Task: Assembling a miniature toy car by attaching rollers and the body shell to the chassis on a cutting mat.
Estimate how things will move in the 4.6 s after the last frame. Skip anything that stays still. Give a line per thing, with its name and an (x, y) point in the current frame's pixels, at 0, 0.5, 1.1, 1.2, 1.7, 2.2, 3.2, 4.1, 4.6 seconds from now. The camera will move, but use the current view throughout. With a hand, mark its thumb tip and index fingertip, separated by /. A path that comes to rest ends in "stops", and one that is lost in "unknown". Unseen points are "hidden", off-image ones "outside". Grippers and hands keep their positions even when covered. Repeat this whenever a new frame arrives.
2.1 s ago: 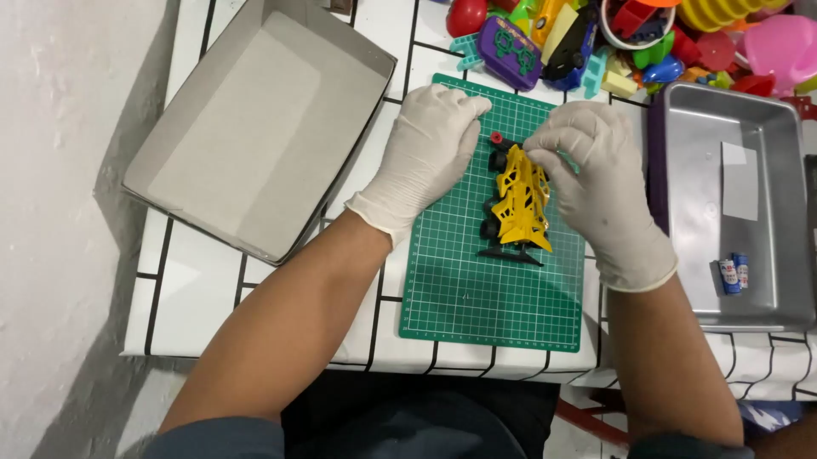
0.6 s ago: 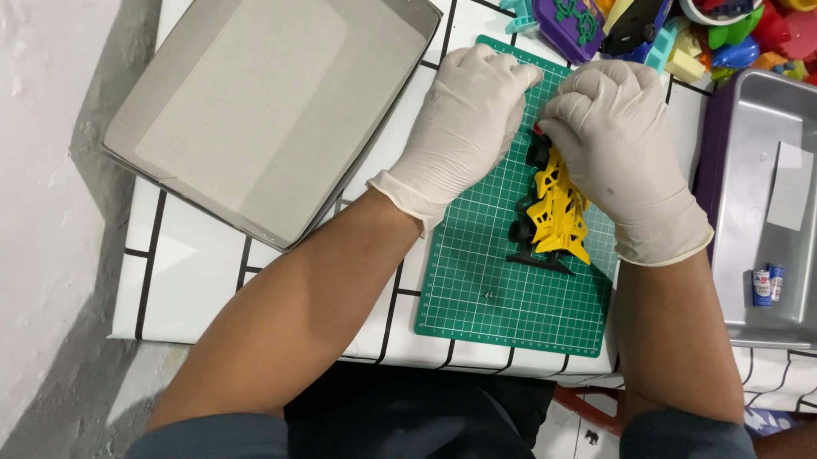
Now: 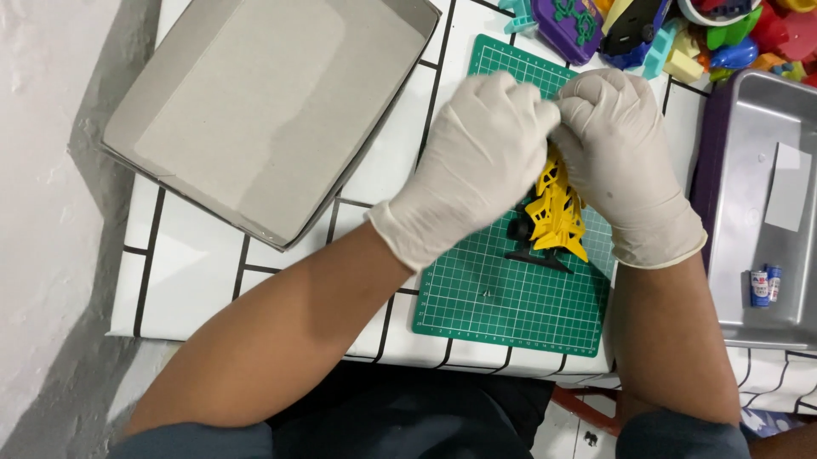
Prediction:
yellow toy car: (554, 210) (552, 174) (553, 174) (557, 174) (552, 175) (548, 175) (559, 206) stops
small red roller: hidden (489, 140) (489, 140) (489, 140) (489, 140) (489, 140) hidden hidden (608, 339)
left hand: (534, 123)/(518, 132) (576, 275)/(566, 238) (566, 224)/(552, 250) (567, 226)/(554, 248) (571, 226)/(556, 250) (568, 226)/(557, 252) (491, 152)/(487, 146) (570, 162)/(579, 163) (618, 339)/(632, 332)
right hand: (555, 112)/(555, 113) (537, 118)/(543, 115) (541, 121)/(545, 122) (559, 118)/(553, 107) (537, 123)/(542, 124) (538, 125)/(541, 120) (670, 149)/(671, 138) (665, 219)/(650, 206) (592, 344)/(618, 332)

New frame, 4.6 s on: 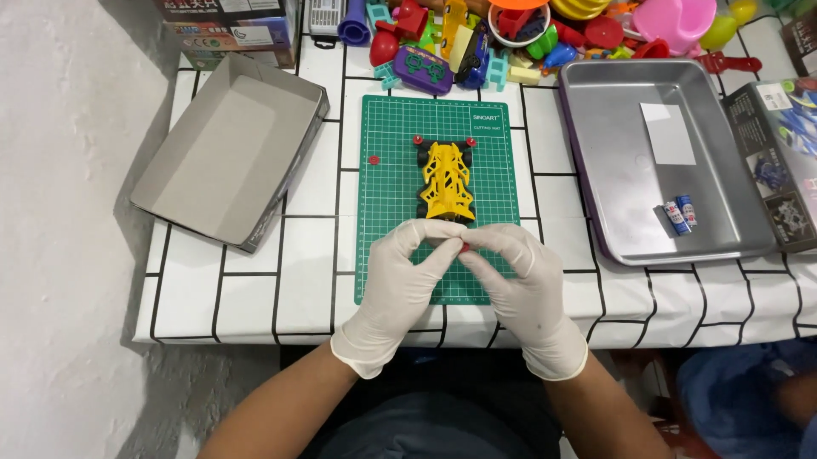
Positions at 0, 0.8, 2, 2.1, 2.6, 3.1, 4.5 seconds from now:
small red roller: (465, 246) (481, 233) (473, 231) stops
left hand: (464, 239)/(468, 229) (431, 227)/(443, 194) (434, 227)/(452, 195) (434, 227)/(451, 195) (428, 217)/(446, 197) (423, 214)/(443, 199) (434, 228)/(447, 197)
right hand: (455, 253)/(459, 233) (475, 238)/(478, 224) (476, 246)/(495, 242) (475, 244)/(495, 239) (421, 268)/(421, 262) (416, 263)/(421, 263) (479, 231)/(477, 228)

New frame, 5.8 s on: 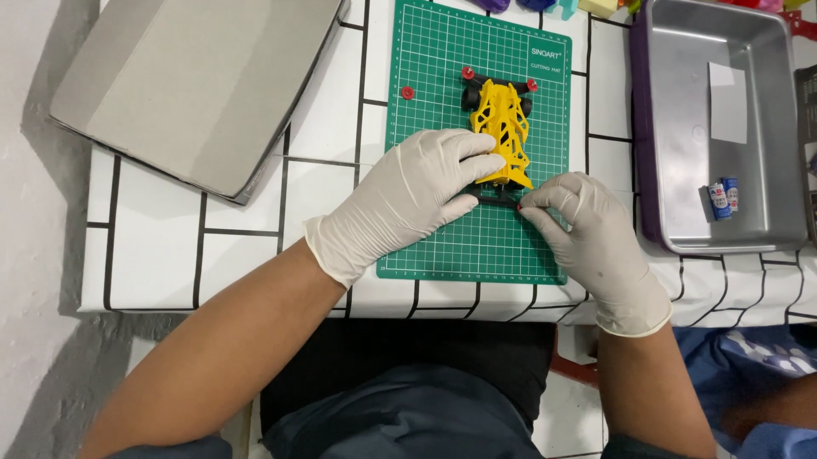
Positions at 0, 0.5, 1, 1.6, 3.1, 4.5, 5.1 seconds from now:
yellow toy car: (500, 134) (501, 133) (504, 131) (504, 134) (515, 69) (516, 65) (503, 75)
small red roller: (407, 93) (407, 93) (407, 93) (407, 93) (407, 93) (481, 126) (462, 141)
left hand: (477, 194)/(500, 162) (477, 195)/(501, 160) (477, 195)/(504, 161) (476, 195)/(505, 159) (415, 42)/(439, 10) (490, 117)/(489, 122) (454, 94)/(494, 54)
right hand: (520, 207)/(529, 206) (527, 206)/(534, 204) (522, 205)/(532, 206) (541, 206)/(540, 199) (485, 131)/(481, 107) (486, 131)/(490, 108) (463, 141)/(470, 129)

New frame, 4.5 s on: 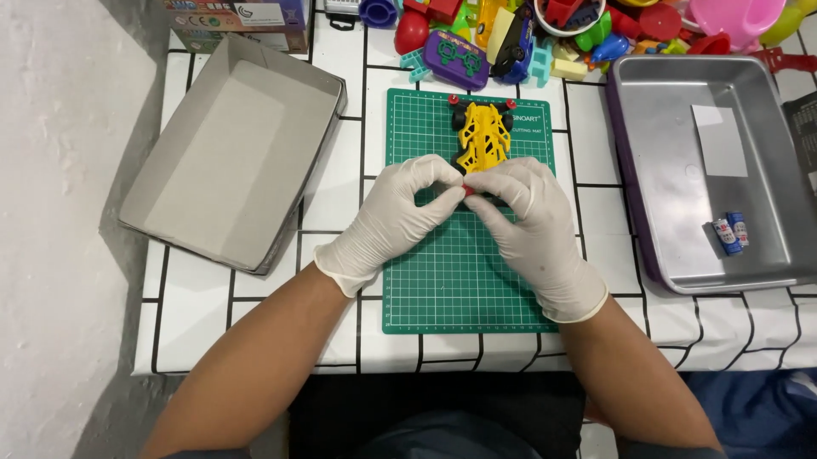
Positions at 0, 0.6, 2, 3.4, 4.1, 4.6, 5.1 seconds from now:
small red roller: (467, 190) (455, 202) (453, 199) (433, 238) (469, 206) (461, 202) (460, 200)
left hand: (468, 185)/(467, 189) (439, 165)/(468, 132) (443, 176)/(473, 160) (442, 171)/(475, 155) (444, 172)/(475, 157) (448, 184)/(477, 158) (447, 183)/(477, 157)
right hand: (467, 196)/(466, 178) (452, 204)/(456, 193) (450, 208)/(459, 194) (434, 243)/(436, 237) (465, 215)/(465, 194) (459, 209)/(466, 193) (455, 208)/(461, 191)

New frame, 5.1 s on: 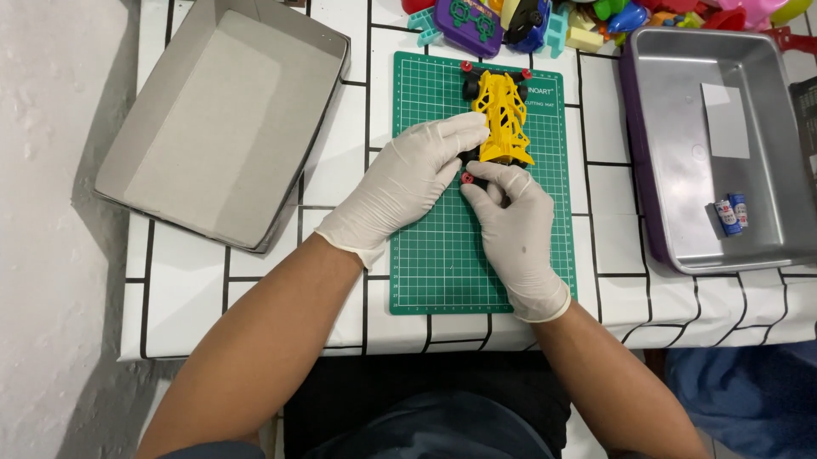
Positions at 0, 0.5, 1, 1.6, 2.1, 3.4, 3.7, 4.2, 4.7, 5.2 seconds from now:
yellow toy car: (500, 120) (500, 122) (499, 122) (499, 123) (498, 122) (476, 100) (472, 100) (469, 102) (476, 102) (481, 102)
left hand: (456, 160)/(490, 132) (456, 162)/(489, 132) (456, 161)/(490, 131) (457, 162)/(489, 132) (451, 168)/(487, 131) (444, 179)/(470, 126) (440, 178)/(465, 144) (436, 176)/(455, 157) (439, 176)/(470, 131) (444, 176)/(474, 120)
right hand: (463, 187)/(470, 169) (459, 191)/(469, 172) (463, 243)/(457, 233) (447, 267)/(454, 267) (489, 203)/(490, 200) (456, 169)/(459, 163) (458, 170)/(459, 164) (461, 173)/(465, 164) (451, 171)/(462, 170) (449, 174)/(463, 170)

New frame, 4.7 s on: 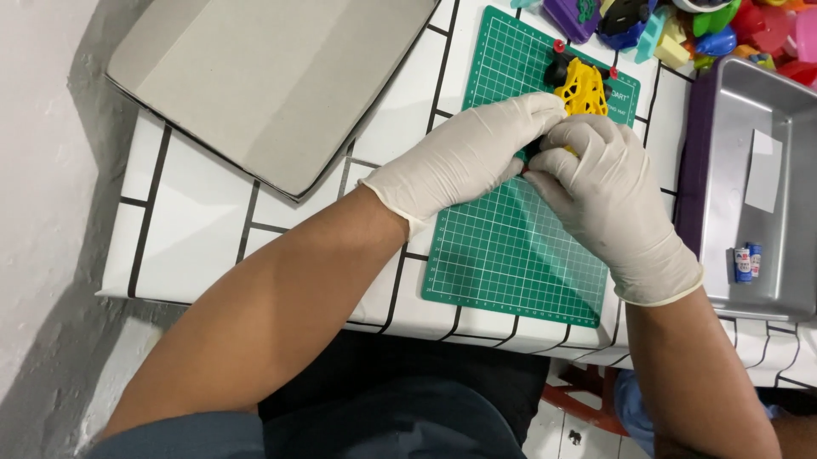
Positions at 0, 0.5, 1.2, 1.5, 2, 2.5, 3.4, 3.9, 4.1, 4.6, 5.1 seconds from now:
yellow toy car: (582, 94) (583, 96) (579, 106) (580, 107) (576, 116) stops
left hand: (514, 165)/(566, 124) (518, 166)/(571, 114) (512, 164)/(576, 115) (522, 170)/(578, 113) (522, 168)/(571, 114) (527, 172)/(572, 124) (591, 168)/(594, 162) (596, 183)/(602, 173) (585, 150)/(586, 148) (532, 100)/(540, 96) (537, 91)/(545, 75)
right hand: (524, 163)/(539, 164) (521, 165)/(538, 165) (537, 176)/(543, 163) (536, 170)/(540, 170) (556, 181)/(559, 173) (541, 169)/(543, 170) (588, 165)/(609, 158) (588, 174)/(599, 175) (649, 160)/(652, 164) (606, 163)/(618, 146) (590, 164)/(594, 152)

